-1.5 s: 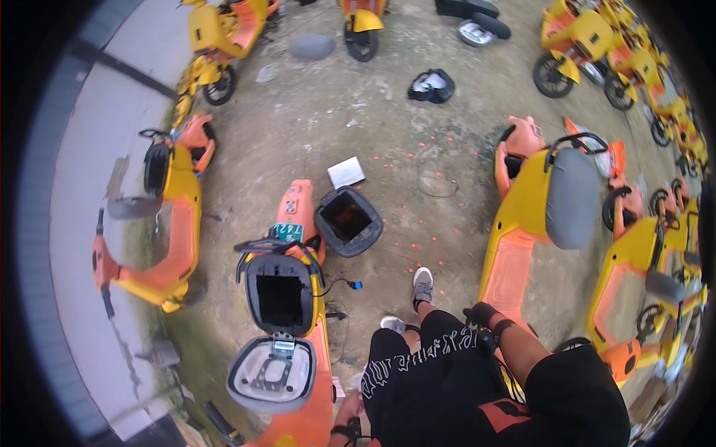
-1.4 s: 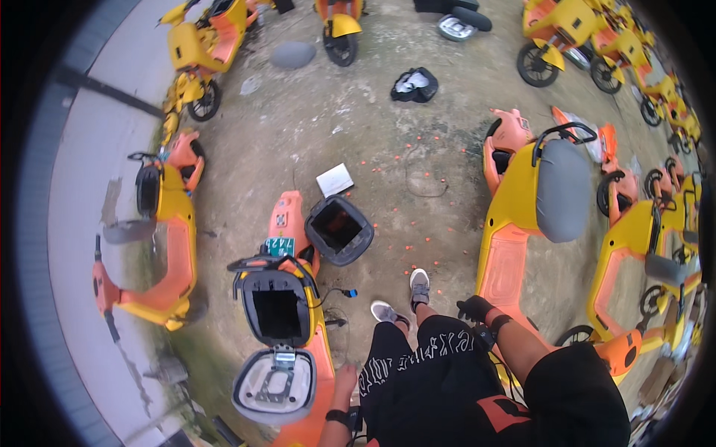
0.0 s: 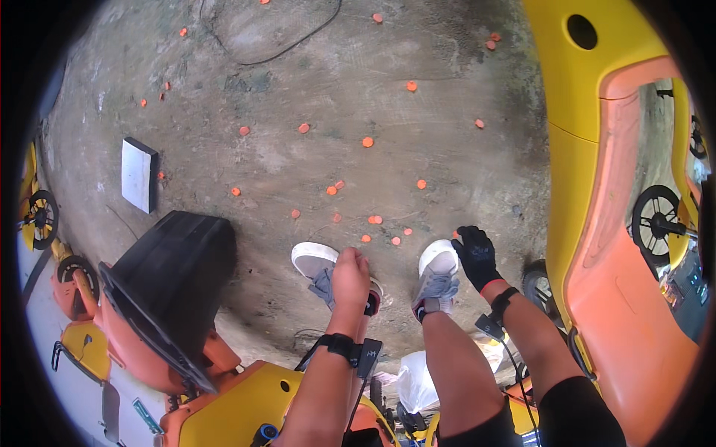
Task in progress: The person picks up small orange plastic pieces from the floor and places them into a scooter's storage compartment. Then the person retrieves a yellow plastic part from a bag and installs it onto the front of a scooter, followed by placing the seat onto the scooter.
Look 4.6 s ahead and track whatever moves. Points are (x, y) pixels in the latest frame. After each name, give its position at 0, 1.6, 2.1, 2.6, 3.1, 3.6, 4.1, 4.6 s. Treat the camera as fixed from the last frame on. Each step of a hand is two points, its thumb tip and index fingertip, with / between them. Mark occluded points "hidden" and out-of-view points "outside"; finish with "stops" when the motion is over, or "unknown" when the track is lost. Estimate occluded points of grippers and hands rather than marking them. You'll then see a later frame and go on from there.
orange plastic cap: (422, 183) (422, 183) (422, 183) (422, 183) (422, 183) (431, 209) (441, 238) (431, 254)
left hand: (364, 260)/(357, 256) (397, 246)/(393, 240) (367, 234)/(366, 225) (382, 227)/(372, 219) (383, 226)/(375, 223) (364, 237)/(363, 236) (384, 234)/(374, 230) (367, 236)/(366, 244)
right hand: (455, 243)/(459, 233) (407, 238)/(411, 229) (421, 243)/(426, 246) (436, 216)/(437, 209) (420, 192)/(430, 178) (423, 190)/(429, 186) (447, 225)/(436, 230) (435, 244)/(432, 243)

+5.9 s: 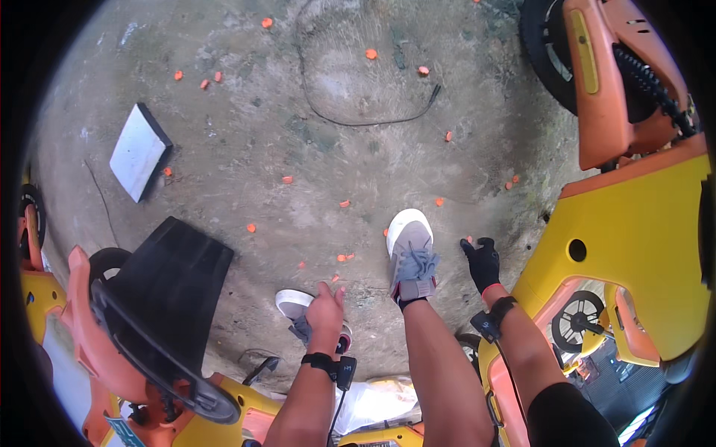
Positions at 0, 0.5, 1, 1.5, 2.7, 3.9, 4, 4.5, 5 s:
orange plastic cap: (341, 258) (341, 258) (341, 258) (341, 258) (358, 284) hidden hidden hidden hidden
orange plastic cap: (385, 232) (385, 232) (385, 232) (385, 232) (385, 232) (388, 271) (384, 276) hidden hidden
orange plastic cap: (439, 201) (439, 201) (439, 201) (439, 201) (410, 231) hidden hidden hidden hidden
left hand: (344, 289)/(326, 292) (340, 281)/(330, 285) (346, 274)/(349, 271) (345, 271)/(333, 278) (353, 285)/(368, 285) (305, 301)/(312, 301) (306, 297)/(313, 297) (318, 267)/(298, 275) (295, 267)/(294, 265)
right hand: (464, 245)/(479, 243) (472, 232)/(471, 237) (440, 209)/(444, 220) (435, 205)/(454, 204) (386, 237)/(400, 247) (384, 273)/(384, 268) (385, 276)/(381, 274) (347, 213)/(375, 226) (350, 205)/(373, 202)

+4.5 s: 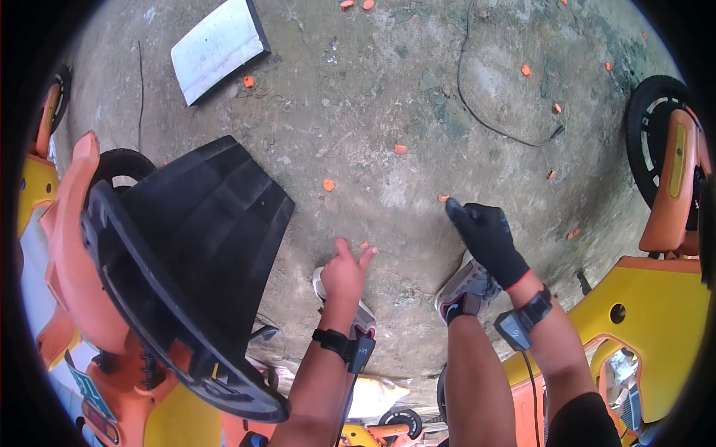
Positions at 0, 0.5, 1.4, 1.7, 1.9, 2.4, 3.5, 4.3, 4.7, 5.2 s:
orange plastic cap: (575, 231) (575, 231) (575, 231) (575, 231) (575, 231) (575, 231) (568, 244) hidden hidden hidden
orange plastic cap: (550, 173) (550, 173) (550, 173) (550, 173) (550, 173) (550, 173) (550, 173) (550, 173) (550, 173) (553, 195)
left hand: (372, 251)/(346, 253) (354, 244)/(352, 242) (314, 188)/(307, 195) (365, 187)/(356, 181) (387, 185)/(386, 178) (354, 181)/(363, 211) (373, 207)/(373, 241) (379, 155)/(356, 148) (419, 194)/(416, 188) (543, 189)/(530, 177)
right hand: (452, 210)/(467, 232) (440, 200)/(460, 206) (548, 259)/(535, 264) (566, 237)/(551, 246) (563, 231)/(555, 243) (564, 247)/(561, 252) (566, 246)/(563, 247) (559, 248)/(543, 255) (554, 223)/(549, 237) (562, 243)/(556, 251)

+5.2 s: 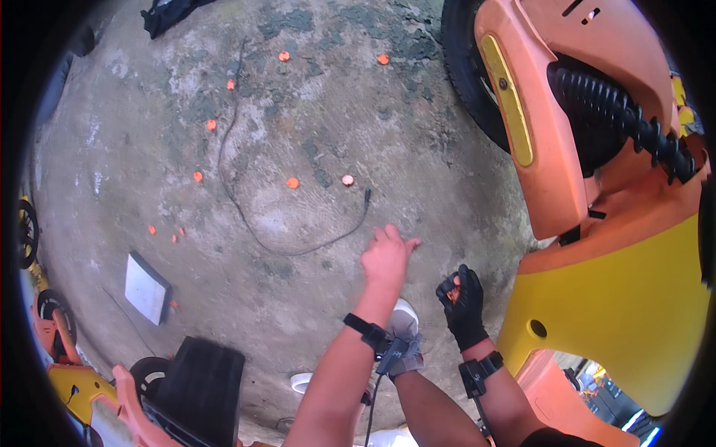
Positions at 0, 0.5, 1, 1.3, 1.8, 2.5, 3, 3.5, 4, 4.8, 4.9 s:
left hand: (411, 236)/(390, 238) (365, 277)/(366, 271) (302, 382)/(316, 404) (278, 391)/(299, 390) (228, 366)/(247, 394) (214, 281)/(226, 299) (209, 277)/(209, 292) (200, 247)/(186, 253) (193, 289)/(206, 294) (190, 310)/(192, 316) (191, 312)/(195, 315)
right hand: (457, 273)/(455, 283) (451, 300)/(460, 301) (417, 366)/(416, 362) (386, 367)/(365, 365) (394, 223)/(394, 262) (375, 176)/(365, 186) (355, 188)/(377, 198) (375, 182)/(382, 199) (361, 189)/(362, 191) (355, 200)/(355, 199) (351, 193)/(352, 193)

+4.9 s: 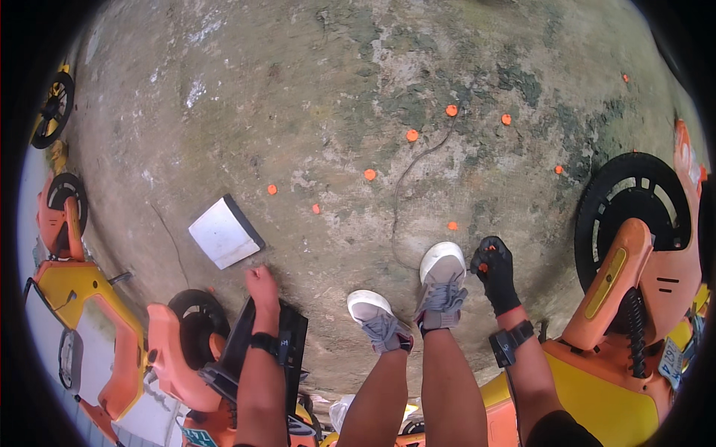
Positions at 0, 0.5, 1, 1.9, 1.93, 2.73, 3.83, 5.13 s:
orange plastic cap: (452, 226) (452, 226) (440, 225) (409, 222) (410, 221) hidden hidden hidden
left hand: (263, 264)/(265, 266) (318, 225)/(328, 245) (326, 210)/(314, 222) (281, 185)/(277, 197) (278, 186)/(276, 196) (249, 408)/(262, 419) outside/(240, 444) (311, 401)/(312, 398)
right hand: (483, 251)/(483, 249) (466, 225)/(472, 244) (450, 227)/(455, 242) (413, 202)/(403, 229) (416, 195)/(405, 227) (395, 159)/(417, 155) (280, 436)/(275, 430) (574, 374)/(582, 351)

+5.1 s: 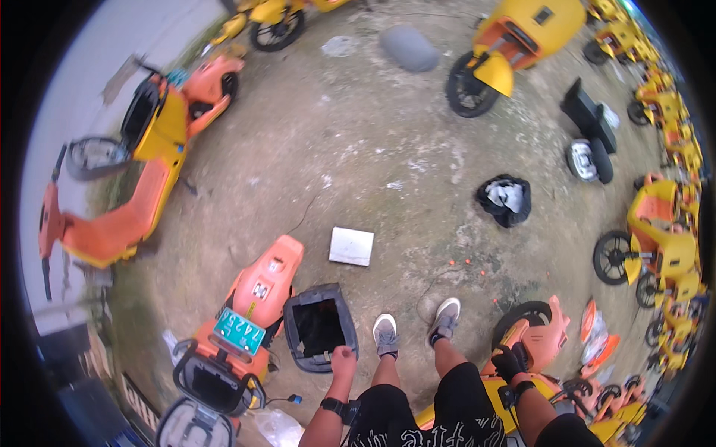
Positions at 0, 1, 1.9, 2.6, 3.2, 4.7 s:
left hand: (347, 353)/(348, 351) (466, 232)/(462, 241) (541, 150)/(536, 150) (630, 221)/(625, 220) (638, 287)/(634, 288) (553, 325)/(550, 326)
right hand: (492, 354)/(495, 349) (559, 323)/(557, 326) (582, 402)/(574, 414) (561, 408)/(560, 424) (597, 352)/(592, 354) (559, 277)/(558, 271)

